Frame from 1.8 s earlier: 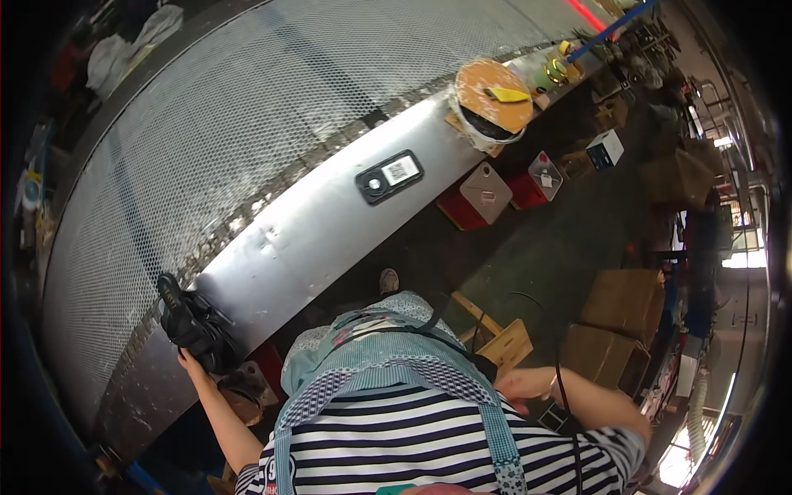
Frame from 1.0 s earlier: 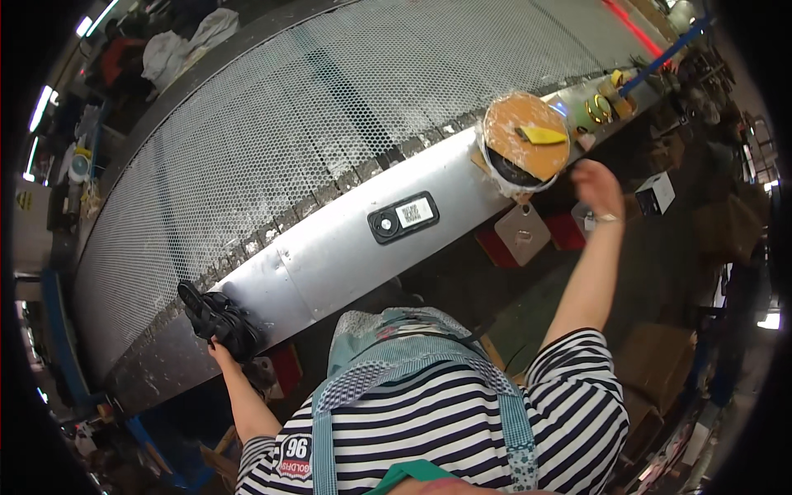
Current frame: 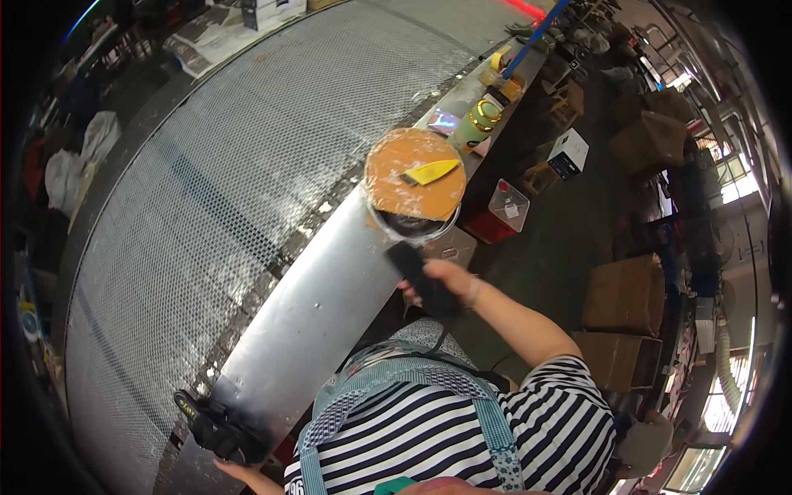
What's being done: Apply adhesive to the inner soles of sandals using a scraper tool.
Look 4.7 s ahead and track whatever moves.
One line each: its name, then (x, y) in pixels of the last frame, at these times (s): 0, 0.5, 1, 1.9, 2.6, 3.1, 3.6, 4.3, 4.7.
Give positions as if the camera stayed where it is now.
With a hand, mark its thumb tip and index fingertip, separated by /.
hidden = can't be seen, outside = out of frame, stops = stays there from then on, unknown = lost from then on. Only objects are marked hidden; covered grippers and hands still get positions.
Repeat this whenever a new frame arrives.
black smartphone: (421, 278) (505, 171) (491, 172) (485, 148) hidden hidden hidden hidden hidden
iridescent pink pouch: (445, 123) (445, 123) (460, 136) (466, 118) (469, 101) stops
round orange taped board: (415, 174) (415, 174) (415, 174) (415, 174) (415, 174) (415, 174) (404, 176) (417, 131) (304, 275)
yellow scraper brush: (429, 172) (429, 172) (429, 172) (429, 172) (429, 172) (429, 172) (422, 175) (442, 132) (315, 272)
left hand: (209, 456)/(210, 459) (322, 133)/(314, 124) (438, 134)/(427, 122) (445, 113)/(436, 105) (347, 140)/(331, 140) (389, 224)/(388, 216) (355, 227)/(359, 226) (322, 338)/(320, 332) (272, 420)/(262, 419)
right hand: (424, 266)/(403, 266) (512, 153)/(495, 163) (490, 147)/(484, 162) (499, 127)/(498, 132) (482, 196)/(474, 190) (453, 187)/(445, 191) (447, 185)/(448, 192) (475, 160)/(469, 155) (353, 267)/(350, 264)

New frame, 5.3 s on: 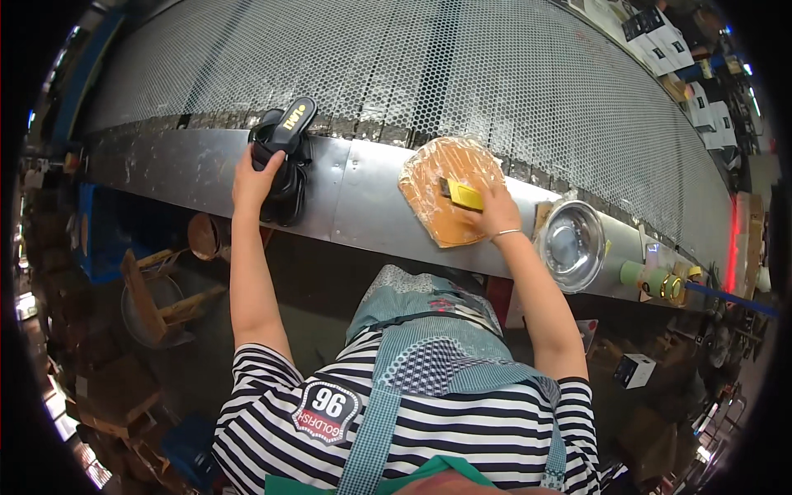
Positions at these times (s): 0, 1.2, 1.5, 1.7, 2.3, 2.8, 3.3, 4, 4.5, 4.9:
yellow scraper brush: (465, 196) (616, 284) (610, 290) (608, 280) (606, 283) (595, 265) (634, 277) (576, 249) (564, 237) (554, 236)
black strappy sandal: (281, 134) (440, 203) (460, 205) (445, 205) (481, 206) (486, 208) stops
left hand: (283, 157)/(243, 143) (490, 220)/(457, 208) (450, 221)/(463, 191) (408, 219)/(426, 208) (497, 213)/(483, 200) (513, 242)/(503, 198) (513, 234)/(502, 200) (508, 221)/(509, 205) (510, 221)/(511, 206) (515, 223)/(513, 207)
right hand: (477, 207)/(488, 189) (585, 303)/(598, 277) (596, 294)/(599, 284) (601, 285)/(601, 274) (591, 284)/(596, 275) (575, 267)/(579, 258) (626, 281)/(623, 272) (550, 250)/(549, 243) (538, 239)/(545, 231) (529, 242)/(534, 230)

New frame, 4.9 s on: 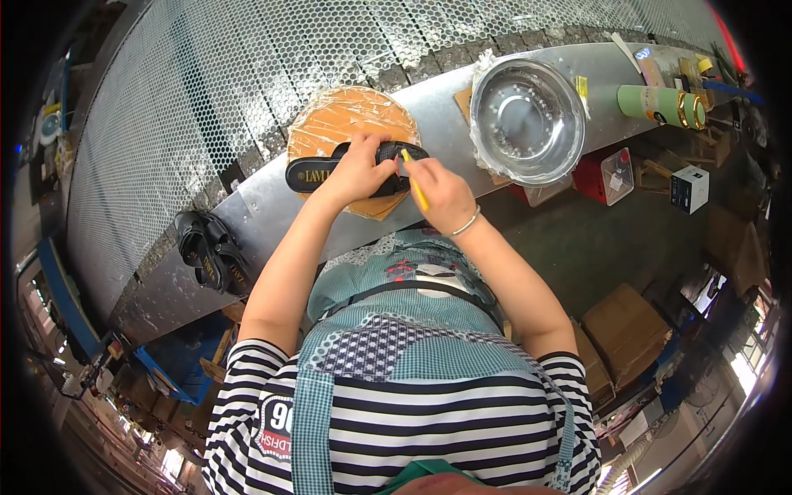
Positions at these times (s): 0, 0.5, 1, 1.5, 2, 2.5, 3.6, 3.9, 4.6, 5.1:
yellow scraper brush: (415, 181) (443, 169) (438, 147) (440, 155) (449, 167) (457, 174) (457, 174) (449, 176) (438, 159) (485, 151)
black strappy sandal: (355, 170) (360, 169) (363, 167) (357, 168) (361, 165) (361, 163) (360, 157) (365, 155) (374, 154) (387, 150)
left hand: (393, 161)/(385, 136) (398, 161)/(388, 136) (400, 157)/(393, 134) (392, 158)/(394, 134) (399, 158)/(399, 133) (413, 133)/(400, 137) (406, 147)/(396, 129) (409, 145)/(398, 128) (425, 144)/(410, 128) (427, 127)/(410, 125)
right hand: (418, 178)/(412, 163) (436, 169)/(439, 157) (433, 147)/(434, 139) (435, 150)/(433, 140) (446, 164)/(440, 153) (454, 173)/(447, 161) (453, 170)/(449, 162) (443, 172)/(439, 165) (438, 167)/(429, 164) (482, 154)/(474, 149)

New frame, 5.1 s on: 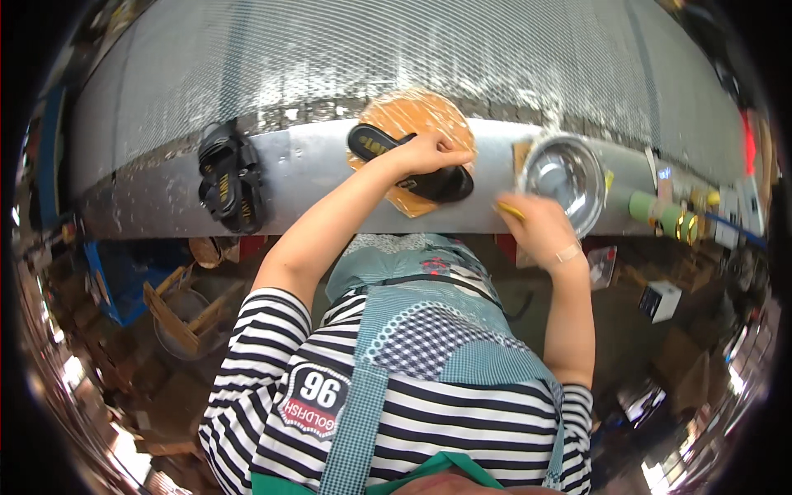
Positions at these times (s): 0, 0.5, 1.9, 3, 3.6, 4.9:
yellow scraper brush: (510, 210) (544, 219) (591, 218) (601, 218) (583, 216) (532, 195)
black strappy sandal: (411, 163) outside outside stops
black strappy sandal: (223, 179) (223, 179) (237, 173) (215, 133) (467, 180) (473, 181)
left hand: (464, 162)/(447, 152) outside (243, 188)/(233, 166) (203, 142)/(199, 136) (484, 170)/(477, 170) (476, 188)/(477, 189)
right hand: (506, 211)/(500, 204) (537, 219)/(534, 205) (586, 217)/(587, 203) (600, 216)/(600, 202) (580, 214)/(581, 204) (529, 193)/(526, 182)

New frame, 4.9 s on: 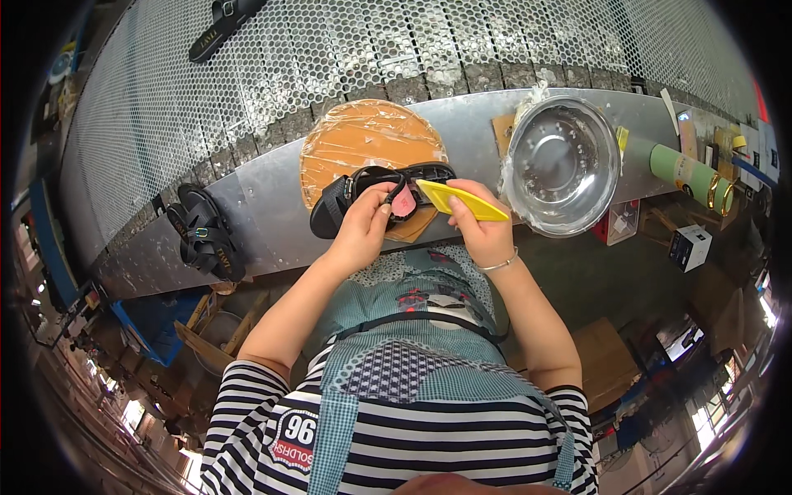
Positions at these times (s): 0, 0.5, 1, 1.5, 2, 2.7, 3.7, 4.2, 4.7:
yellow scraper brush: (460, 200) (458, 183) (462, 204) (456, 219) (463, 208) (526, 186) (597, 203) (497, 169) (487, 164)
black strappy sandal: (381, 198) (385, 192) (381, 200) (392, 189) (398, 191) (412, 187) (426, 182) stops
left hand: (387, 207)/(390, 206) (394, 199)/(399, 199) (389, 206)/(400, 192) (400, 191)/(409, 179) (409, 193)/(418, 182) (424, 186)/(433, 177) (432, 179)/(440, 170) (438, 174)/(447, 167) (445, 171)/(452, 168)
right hand: (454, 200)/(449, 184) (450, 181)/(449, 168) (457, 205)/(459, 187) (462, 222)/(448, 210) (470, 214)/(456, 197) (519, 185)/(518, 173) (606, 192)/(594, 187) (491, 174)/(487, 162) (494, 174)/(490, 165)

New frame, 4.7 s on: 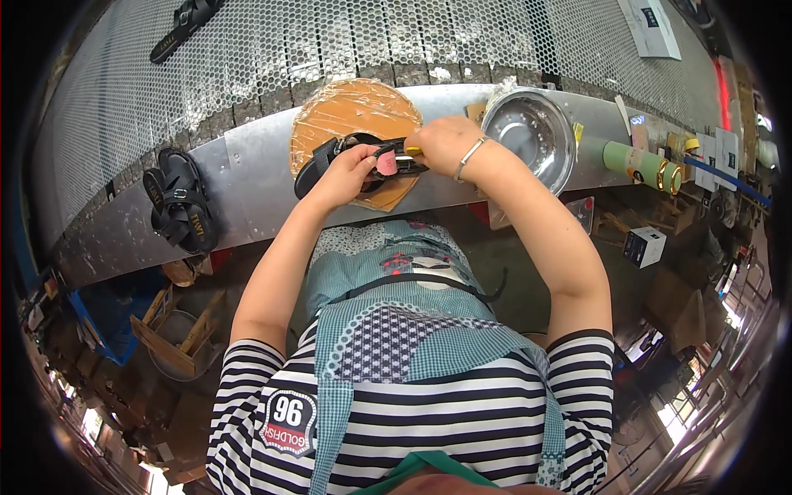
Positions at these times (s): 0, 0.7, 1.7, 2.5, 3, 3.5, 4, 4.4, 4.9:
yellow scraper brush: (415, 148) (438, 162) (449, 177) (539, 183) (461, 165) (444, 161) (442, 174) (441, 192) (452, 210)
black strappy sandal: (360, 165) (367, 164) (369, 163) (370, 164) (374, 165) (374, 164) (379, 162) stops
left hand: (375, 157)/(384, 156) (383, 156)/(392, 154) (375, 163)/(385, 155) (374, 171)/(379, 163) (377, 175)/(385, 167) (382, 174)/(386, 175) (383, 163)/(395, 160) (385, 153)/(395, 152) (392, 158)/(395, 160)
right hand: (420, 157)/(418, 149) (435, 168)/(426, 157) (447, 175)/(440, 165) (542, 174)/(534, 173) (460, 161)/(454, 153) (440, 157)/(435, 149) (439, 173)/(437, 162) (438, 194)/(436, 180) (453, 216)/(443, 203)

